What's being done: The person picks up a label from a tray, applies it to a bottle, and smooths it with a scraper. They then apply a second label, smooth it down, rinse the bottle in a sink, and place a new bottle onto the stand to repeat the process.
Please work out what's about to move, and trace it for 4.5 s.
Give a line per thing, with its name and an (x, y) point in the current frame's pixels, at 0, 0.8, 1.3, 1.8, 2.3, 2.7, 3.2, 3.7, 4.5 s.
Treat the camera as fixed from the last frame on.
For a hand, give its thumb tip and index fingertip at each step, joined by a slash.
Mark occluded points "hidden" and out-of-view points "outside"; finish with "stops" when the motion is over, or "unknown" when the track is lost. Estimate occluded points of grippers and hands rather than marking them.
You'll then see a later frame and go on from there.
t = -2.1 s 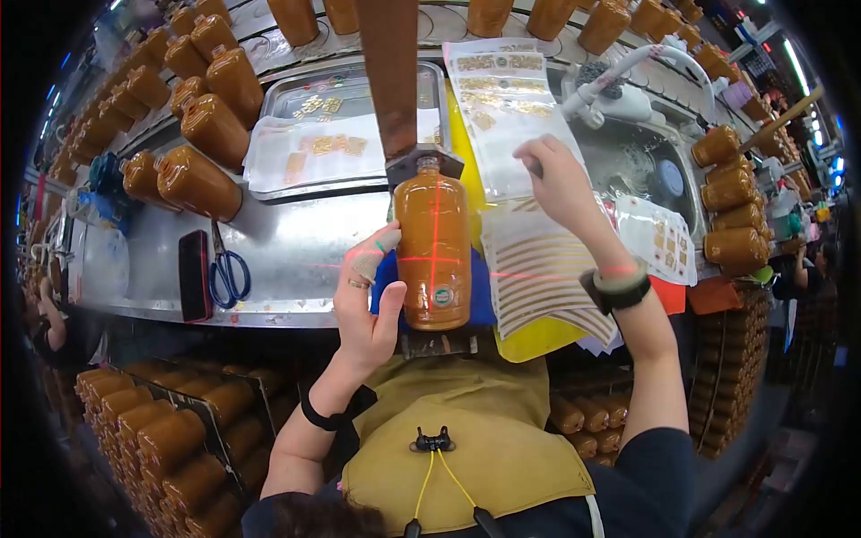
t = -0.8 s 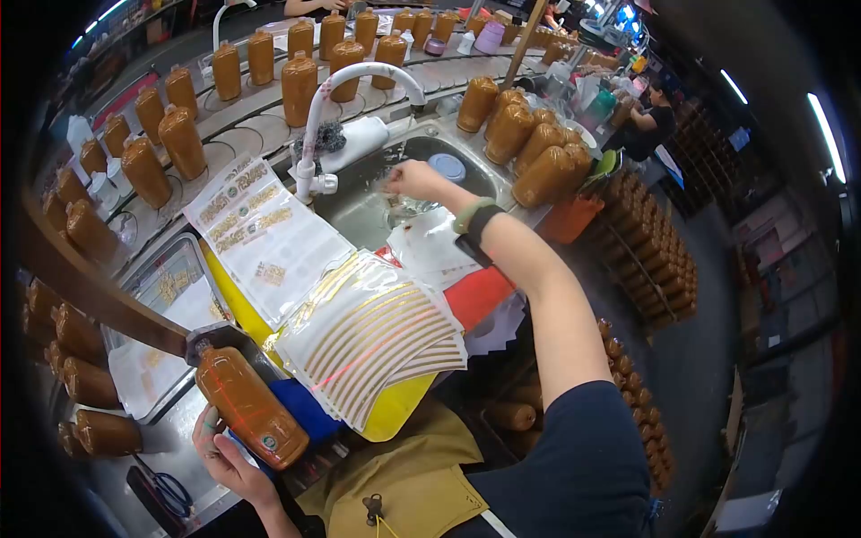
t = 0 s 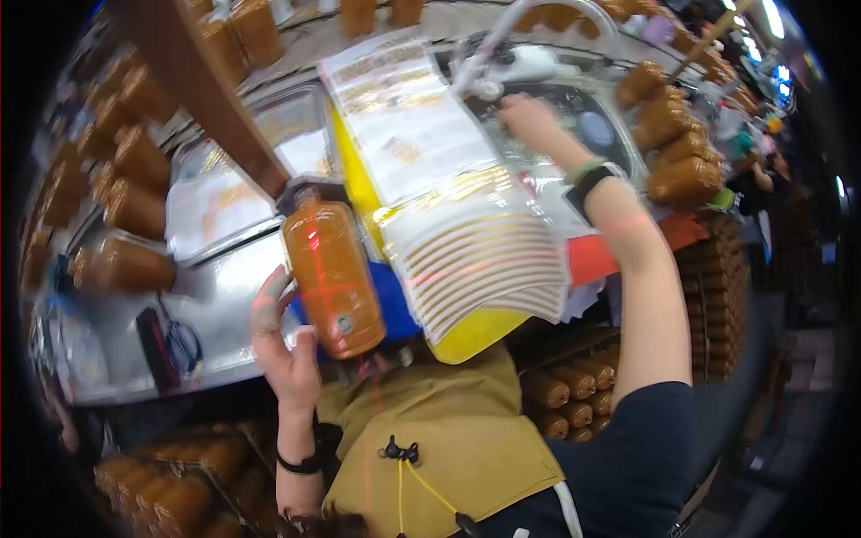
dark flat scraper: hidden (355, 233) (352, 212) (370, 208) (377, 243) (377, 242) (376, 241) (372, 224) (289, 209)
clear label with large gold characters and red logo: hidden (321, 289) (312, 264) stops
left hand: (310, 326)/(280, 274) (357, 333)/(277, 260) (330, 293)/(297, 242) (314, 278)/(289, 237) (305, 259)/(293, 228) (298, 256)/(291, 227) (305, 257)/(289, 225) (306, 257)/(286, 224) (321, 261)/(284, 224)
right hand: (512, 128)/(508, 125) (320, 260)/(322, 249) (313, 224)/(315, 219) (331, 203)/(324, 192) (331, 254)/(343, 207) (330, 252)/(343, 206) (331, 253)/(343, 206) (328, 231)/(337, 200) (313, 202)/(280, 191)

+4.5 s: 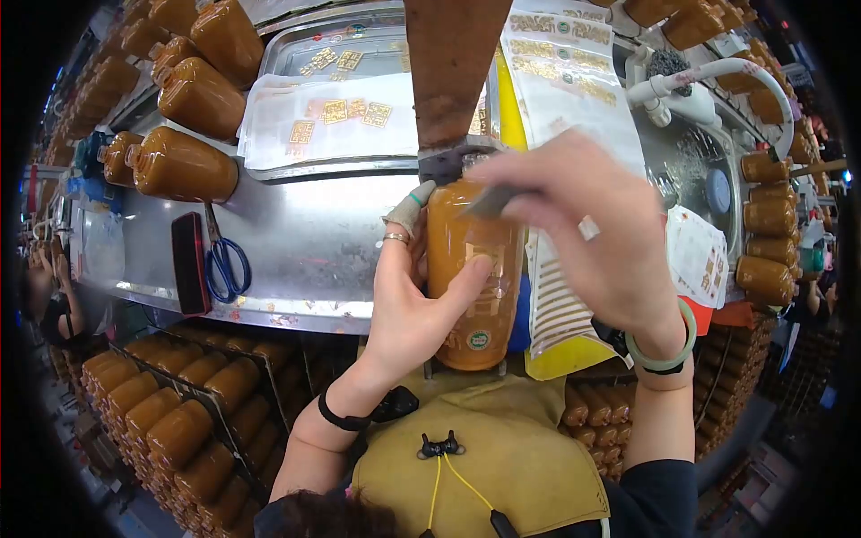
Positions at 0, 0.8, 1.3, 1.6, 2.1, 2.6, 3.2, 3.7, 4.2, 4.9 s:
dark flat scraper: (495, 200) (550, 279) (564, 272) (572, 243) (524, 249) (496, 311) (568, 251) (586, 216) (548, 246) (482, 295)
left hand: (483, 262)/(433, 186) (487, 296)/(439, 208) (492, 286)/(447, 206) (500, 291)/(451, 212) (492, 308)/(452, 219) (429, 255)/(445, 210) (516, 387)/(425, 182) (586, 181)/(602, 184) (673, 263)/(636, 202) (360, 259)/(359, 194)
right hand: (528, 203)/(497, 172) (494, 288)/(517, 219) (585, 238)/(553, 197) (586, 238)/(591, 181) (564, 250)/(547, 224) (515, 338)/(503, 330) (569, 249)/(584, 222) (581, 268)/(611, 231) (576, 264)/(604, 232) (492, 327)/(472, 327)

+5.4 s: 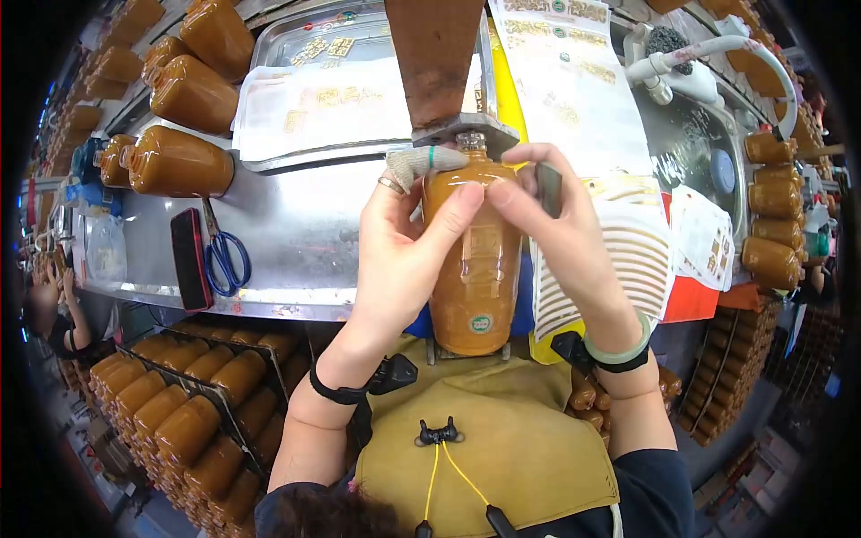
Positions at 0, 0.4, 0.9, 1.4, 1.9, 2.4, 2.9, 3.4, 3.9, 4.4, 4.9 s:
brown ceramic bottle: (474, 252) (473, 249) (477, 246) (475, 251) (472, 264) (477, 270) (483, 273) (481, 266) (479, 270) (474, 271) (473, 274)
dark flat scraper: (548, 190) (546, 189) (551, 196) (563, 182) (433, 276) (558, 164) (559, 217) (575, 231) (565, 228) (565, 226) (470, 147)
left hand: (470, 188)/(462, 155) (476, 190)/(459, 158) (472, 219)/(450, 163) (483, 297)/(475, 219) (349, 294)/(387, 205) (503, 365)/(443, 259) (497, 352)/(456, 267) (507, 371)/(516, 303) (507, 350)/(487, 260) (484, 315)/(456, 229) (414, 390)/(398, 246)
right hand: (493, 190)/(503, 161) (493, 189)/(501, 163) (515, 184)/(506, 163) (588, 146)/(553, 132) (470, 281)/(449, 261) (554, 175)/(581, 140) (557, 217)/(576, 193) (576, 228)/(594, 201) (568, 223)/(584, 192) (580, 220)/(596, 180) (489, 152)/(466, 123)

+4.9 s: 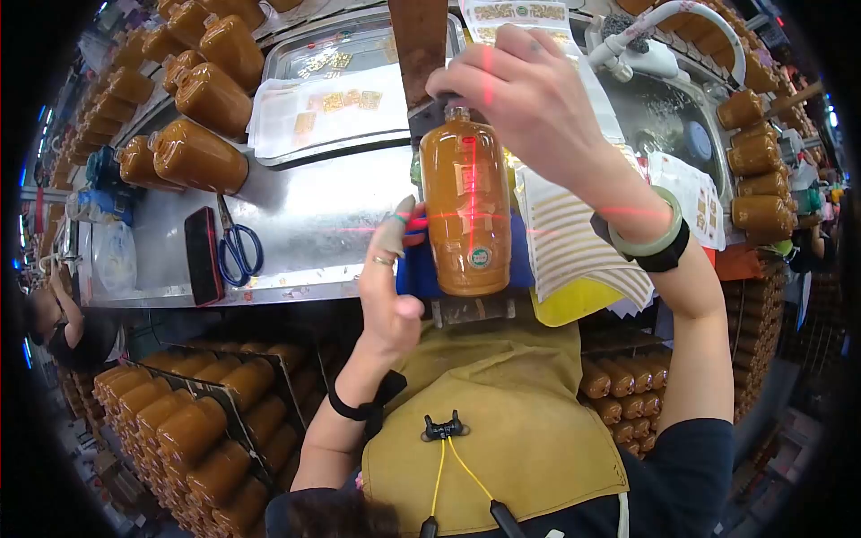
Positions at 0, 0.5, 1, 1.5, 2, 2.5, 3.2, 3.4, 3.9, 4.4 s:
dark flat scraper: (451, 98) (463, 210) (472, 315) (484, 267) (491, 304) (514, 214) (584, 201) (582, 215) (570, 181) (453, 133)
left hand: (421, 309)/(401, 198) (457, 282)/(424, 219) (465, 279)/(423, 213) (459, 278)/(418, 209) (450, 271)/(427, 210) (473, 280)/(414, 212) (387, 143)/(374, 112) (377, 141)/(379, 137) (329, 104)/(311, 80) (317, 117)/(299, 63)
right hand: (466, 103)/(445, 78) (491, 176)/(477, 162) (502, 318)/(478, 330) (508, 296)/(487, 295) (525, 294)/(512, 291) (525, 232)/(528, 214) (543, 197)/(556, 167) (536, 213)/(550, 192) (522, 167)/(530, 159) (405, 142)/(409, 100)

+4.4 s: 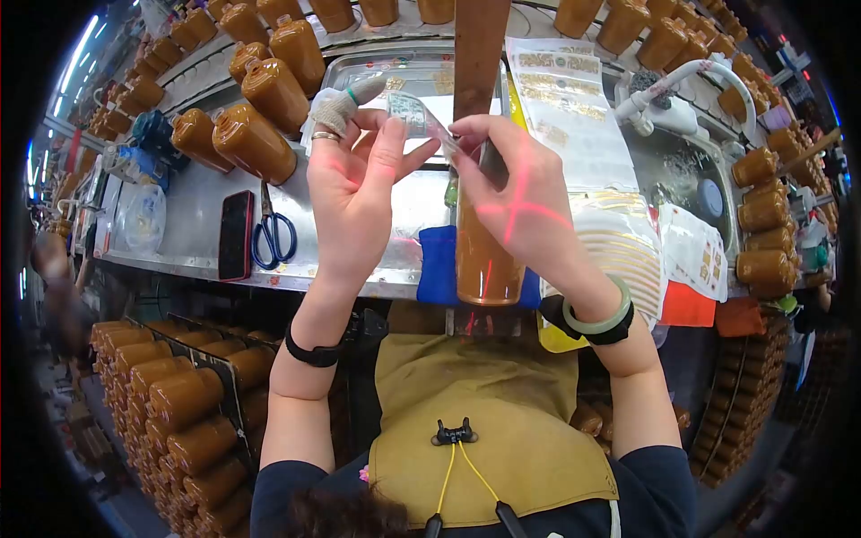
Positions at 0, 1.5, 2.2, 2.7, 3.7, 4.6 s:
dark flat scraper: (492, 161) hidden hidden (608, 212) (547, 194) (555, 216)
clear label with square gold seal: (414, 117) (665, 156) (651, 176) (557, 220) (498, 209) (499, 205)
left hand: (392, 128)/(383, 82) (392, 137)/(380, 110) (483, 318)/(440, 216) (493, 297)/(463, 211) (500, 248)/(473, 200) (421, 193)/(435, 181)
right hand: (453, 163)/(462, 129) (661, 164)/(663, 160) (646, 169)/(654, 170) (568, 209)/(571, 203) (498, 192)/(522, 164) (522, 178)/(525, 165)

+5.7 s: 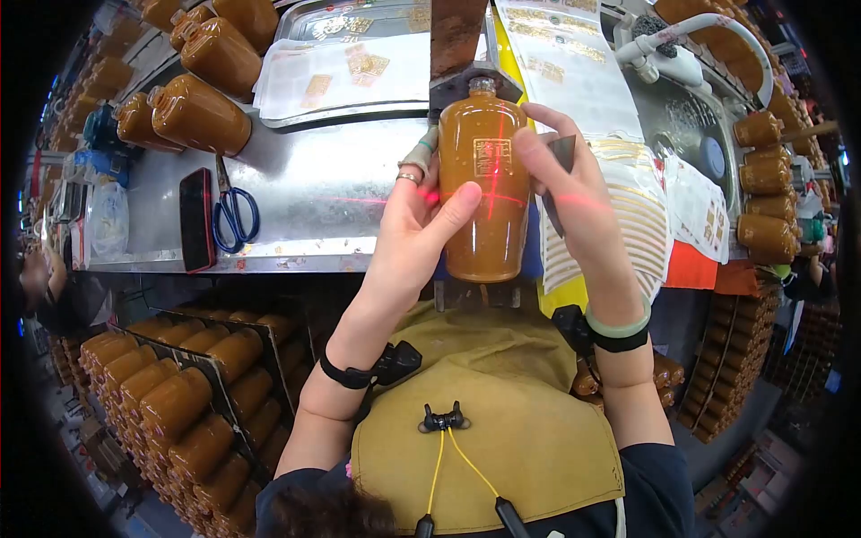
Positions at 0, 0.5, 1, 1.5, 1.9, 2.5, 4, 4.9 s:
dark flat scraper: (558, 175) (522, 258) (518, 258) (516, 258) (571, 221) (553, 185) (610, 224) (535, 152)
left hand: (481, 194)/(459, 139) (478, 189)/(451, 139) (476, 187)/(454, 137) (477, 188)/(453, 138) (400, 156)/(409, 132) (479, 182)/(449, 126) (476, 264)/(428, 165) (455, 163)/(437, 119)
right hand: (512, 141)/(524, 111) (521, 238)/(520, 215) (514, 237)/(516, 215) (512, 238)/(518, 216) (586, 202)/(584, 179) (503, 185)/(517, 180) (603, 173)/(585, 171) (566, 164)/(546, 138)

